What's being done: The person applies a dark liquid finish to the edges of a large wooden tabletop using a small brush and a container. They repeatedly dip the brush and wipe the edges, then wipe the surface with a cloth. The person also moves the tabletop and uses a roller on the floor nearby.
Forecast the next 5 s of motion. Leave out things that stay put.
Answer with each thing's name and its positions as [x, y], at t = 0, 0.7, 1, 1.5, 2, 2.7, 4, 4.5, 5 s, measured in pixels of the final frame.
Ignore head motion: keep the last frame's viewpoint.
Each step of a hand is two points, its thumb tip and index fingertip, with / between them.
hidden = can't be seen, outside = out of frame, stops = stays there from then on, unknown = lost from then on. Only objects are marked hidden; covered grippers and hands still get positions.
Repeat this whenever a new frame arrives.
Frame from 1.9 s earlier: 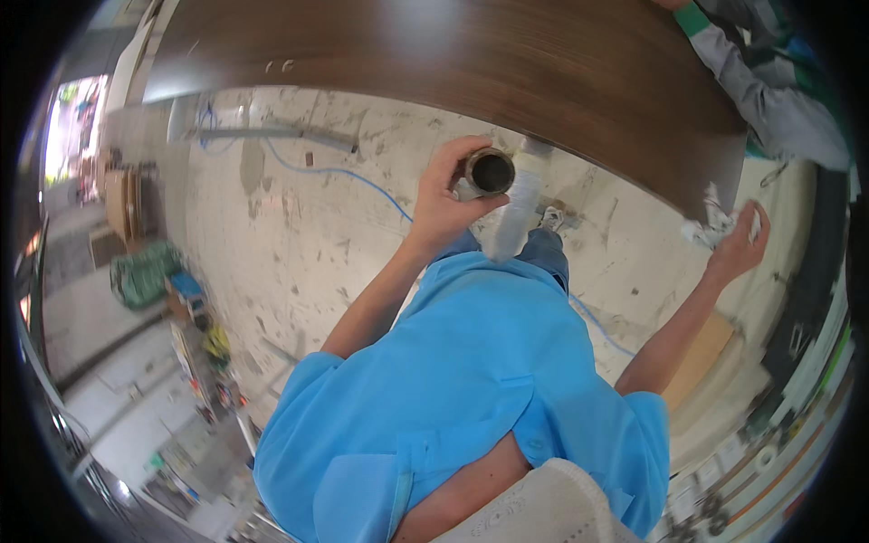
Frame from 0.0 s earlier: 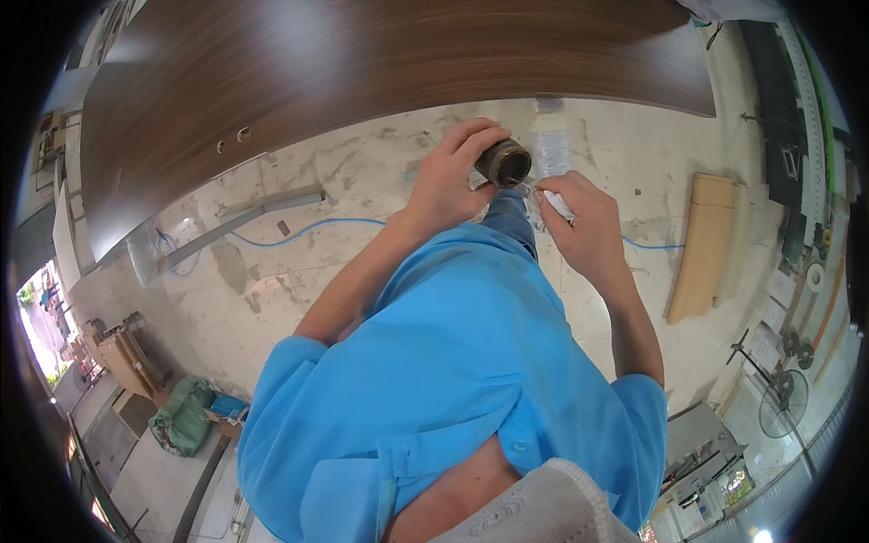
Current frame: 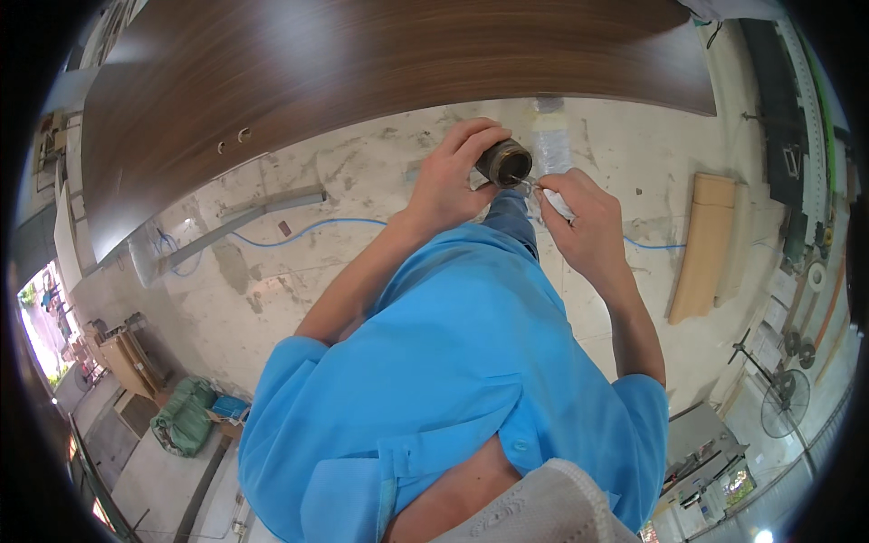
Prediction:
small glass jar of dark stain: [504, 162] [503, 166] [503, 166] [478, 150] [432, 160] [449, 150] [424, 162] [429, 160] [432, 156]
small thin brush: [524, 182] [518, 193] [518, 196] [531, 152] [489, 100] [497, 129] [506, 98] [494, 99] [466, 100]
white cloth rag: [558, 204] [541, 217] [546, 218] [531, 216] [493, 168] [512, 192] [508, 159] [506, 151] [480, 118]
left hand: [500, 179]/[509, 133] [496, 185]/[508, 141] [495, 183]/[506, 139] [488, 177]/[475, 126] [451, 184]/[427, 135] [458, 173]/[440, 127] [440, 182]/[419, 137] [446, 182]/[426, 137] [446, 179]/[427, 131]
right hand: [540, 204]/[541, 189] [531, 220]/[530, 202] [530, 216]/[531, 205] [530, 173]/[532, 171] [486, 120]/[491, 117] [503, 147]/[506, 139] [495, 110]/[504, 106] [490, 110]/[499, 104] [478, 112]/[487, 108]

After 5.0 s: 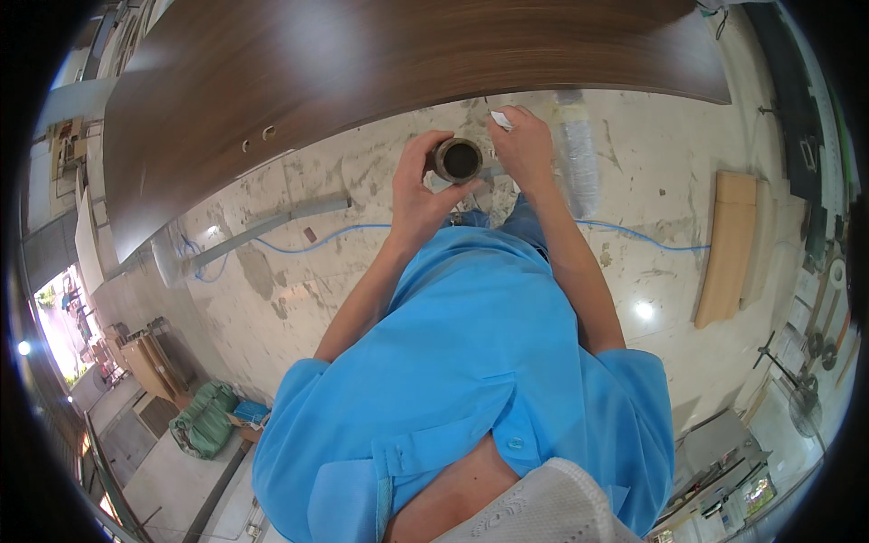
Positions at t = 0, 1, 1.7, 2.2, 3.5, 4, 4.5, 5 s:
small glass jar of dark stain: [456, 160] [465, 156] [472, 150] [476, 150] [490, 142] [496, 142] [500, 143] [509, 142]
small thin brush: [487, 105] [533, 99] [534, 104] [582, 98] [548, 101] [579, 99] [540, 102] [604, 100]
white cloth rag: [502, 122] [544, 149] [541, 163] [561, 157] [553, 159] [563, 160] [550, 162] [600, 147]
left hand: [471, 183]/[450, 135] [479, 181]/[461, 129] [484, 176]/[467, 124] [490, 177]/[474, 124] [501, 171]/[486, 116] [512, 171]/[494, 116] [514, 171]/[499, 115] [520, 169]/[509, 110]
right hand: [500, 116]/[509, 112] [517, 111]/[527, 112] [533, 111]/[542, 116] [561, 109]/[570, 110] [551, 112]/[559, 112] [564, 109]/[571, 109] [552, 112]/[560, 111] [591, 108]/[596, 109]

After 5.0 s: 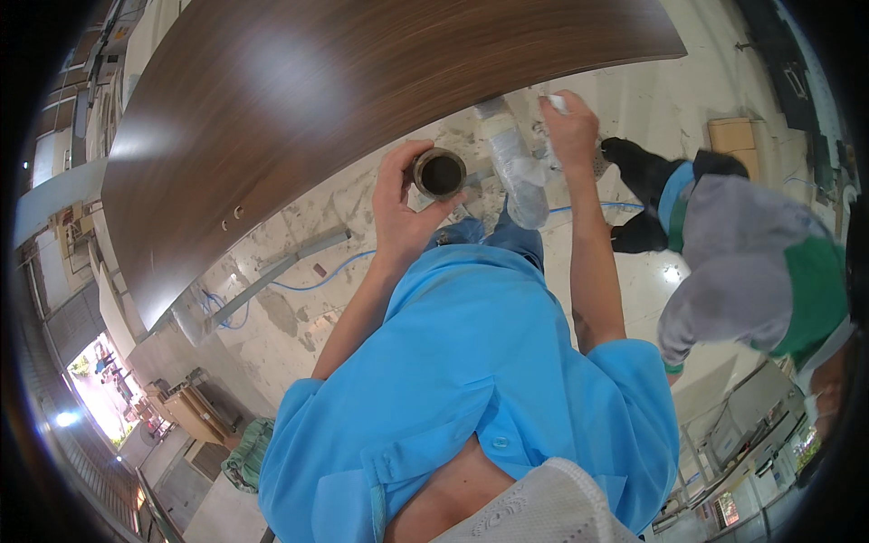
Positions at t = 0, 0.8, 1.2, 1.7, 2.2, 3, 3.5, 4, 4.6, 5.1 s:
small glass jar of dark stain: [439, 174] [462, 172] [510, 163] [504, 159] [520, 141] [584, 139] [580, 142] [536, 146] [541, 155] [554, 151]
small thin brush: [546, 91] [534, 94] [525, 97] [573, 84] [602, 80] [605, 152] [604, 166] [571, 92] [554, 86] [559, 82]
white cloth rag: [553, 141] [551, 116] [541, 115] [582, 105] [601, 127] [623, 176] [628, 187] [587, 122] [570, 103] [573, 100]
left hand: [458, 196]/[429, 144] [478, 196]/[454, 140] [528, 191]/[502, 127] [525, 186]/[497, 129] [535, 166]/[513, 112] [579, 159]/[588, 111] [577, 161]/[582, 113] [552, 168]/[530, 119] [556, 177]/[535, 126] [567, 174]/[548, 120]
right hand: [533, 103]/[541, 101] [540, 108]/[542, 103] [539, 103]/[542, 99] [556, 98]/[560, 98] [597, 99]/[600, 97] [631, 172]/[624, 162] [620, 190]/[621, 175] [575, 111]/[576, 106] [560, 97]/[561, 92] [566, 94]/[569, 88]

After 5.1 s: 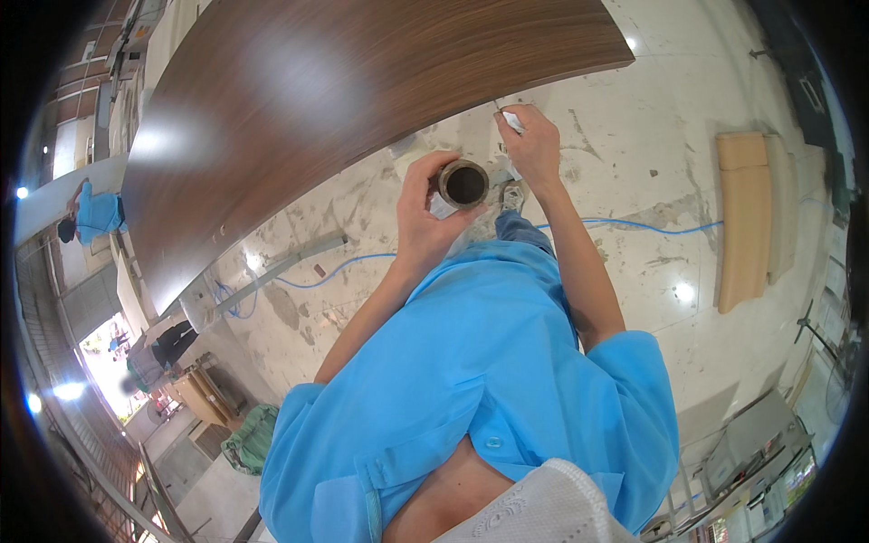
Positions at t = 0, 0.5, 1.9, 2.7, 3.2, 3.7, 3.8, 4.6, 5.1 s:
small glass jar of dark stain: [462, 185] [471, 180] [497, 184] [494, 185] [495, 185] [497, 186] [507, 188] [516, 214] [418, 235]
small thin brush: [497, 106] [541, 94] [544, 89] [579, 78] [620, 75] [652, 69] [636, 68] [520, 144] [381, 176]
white cloth rag: [513, 124] [553, 111] [560, 105] [592, 95] [608, 125] [630, 119] [619, 128] [555, 194] [492, 63]
left hand: [479, 207]/[453, 155] [491, 204]/[466, 151] [517, 209]/[493, 152] [515, 210]/[491, 155] [513, 210]/[490, 154] [515, 212]/[493, 153] [524, 214]/[503, 159] [523, 255]/[526, 186] [445, 265]/[405, 206]
right hand: [504, 118]/[510, 111] [538, 105]/[544, 102] [553, 94]/[559, 92] [587, 84]/[593, 84] [612, 83]/[618, 85] [637, 81]/[643, 83] [634, 84]/[637, 82] [519, 169]/[513, 169] [480, 13]/[474, 7]

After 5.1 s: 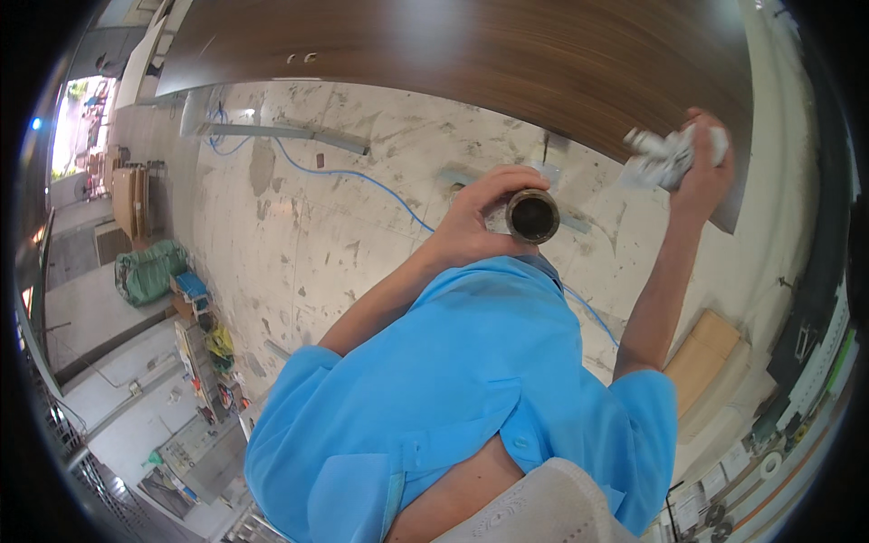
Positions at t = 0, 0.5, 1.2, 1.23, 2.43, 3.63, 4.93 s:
small glass jar of dark stain: [532, 217] [401, 172] [549, 215] [554, 217] [468, 206] [604, 263] [579, 249]
small thin brush: [546, 149] [556, 152] [570, 155] [576, 161] [472, 136] [639, 225] [617, 168]
white cloth rag: [669, 155] [454, 78] hidden hidden [479, 89] [625, 285] [618, 194]
left hand: [531, 257]/[545, 189] [419, 208]/[409, 144] [546, 256]/[567, 183] [549, 260]/[572, 188] [484, 248]/[486, 174] [587, 289]/[624, 249] [566, 275]/[599, 232]
right hand: [697, 125]/[694, 115] [372, 69]/[383, 45] [730, 261]/[737, 242] [737, 271]/[745, 256] [410, 98]/[401, 74] [631, 246]/[625, 235] [619, 181]/[619, 179]

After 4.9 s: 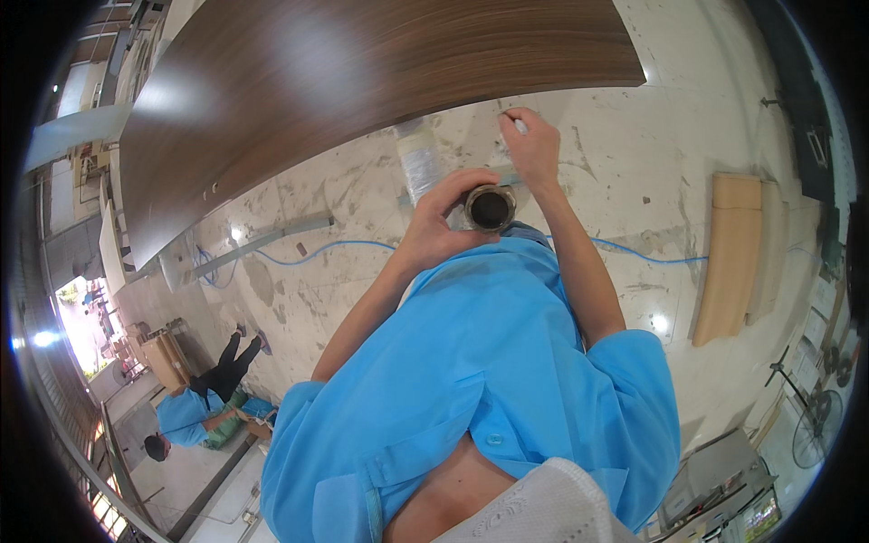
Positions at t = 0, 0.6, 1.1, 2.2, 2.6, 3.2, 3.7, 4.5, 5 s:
small glass jar of dark stain: [489, 209] [491, 209] [491, 205] [504, 206] [506, 204] [506, 207] [449, 222] [307, 237] [314, 236]
small thin brush: [501, 107] [545, 98] [538, 99] [605, 93] [610, 93] [648, 92] [539, 106] [474, 114] [460, 117]
white cloth rag: [519, 129] [556, 123] [551, 120] [612, 117] [610, 123] [626, 138] [533, 162] [460, 156] [458, 150]
left hand: [493, 240]/[496, 181] [494, 241]/[499, 181] [496, 238]/[502, 176] [508, 242]/[518, 177] [511, 239]/[519, 176] [511, 241]/[520, 180] [460, 255]/[456, 193] [315, 260]/[310, 214] [321, 262]/[319, 213]
right hand: [510, 118]/[512, 115] [532, 110]/[535, 110] [542, 107]/[546, 105] [595, 101]/[598, 100] [610, 100]/[613, 99] [637, 103]/[641, 104] [537, 125]/[540, 120] [468, 128]/[475, 125] [456, 130]/[463, 125]

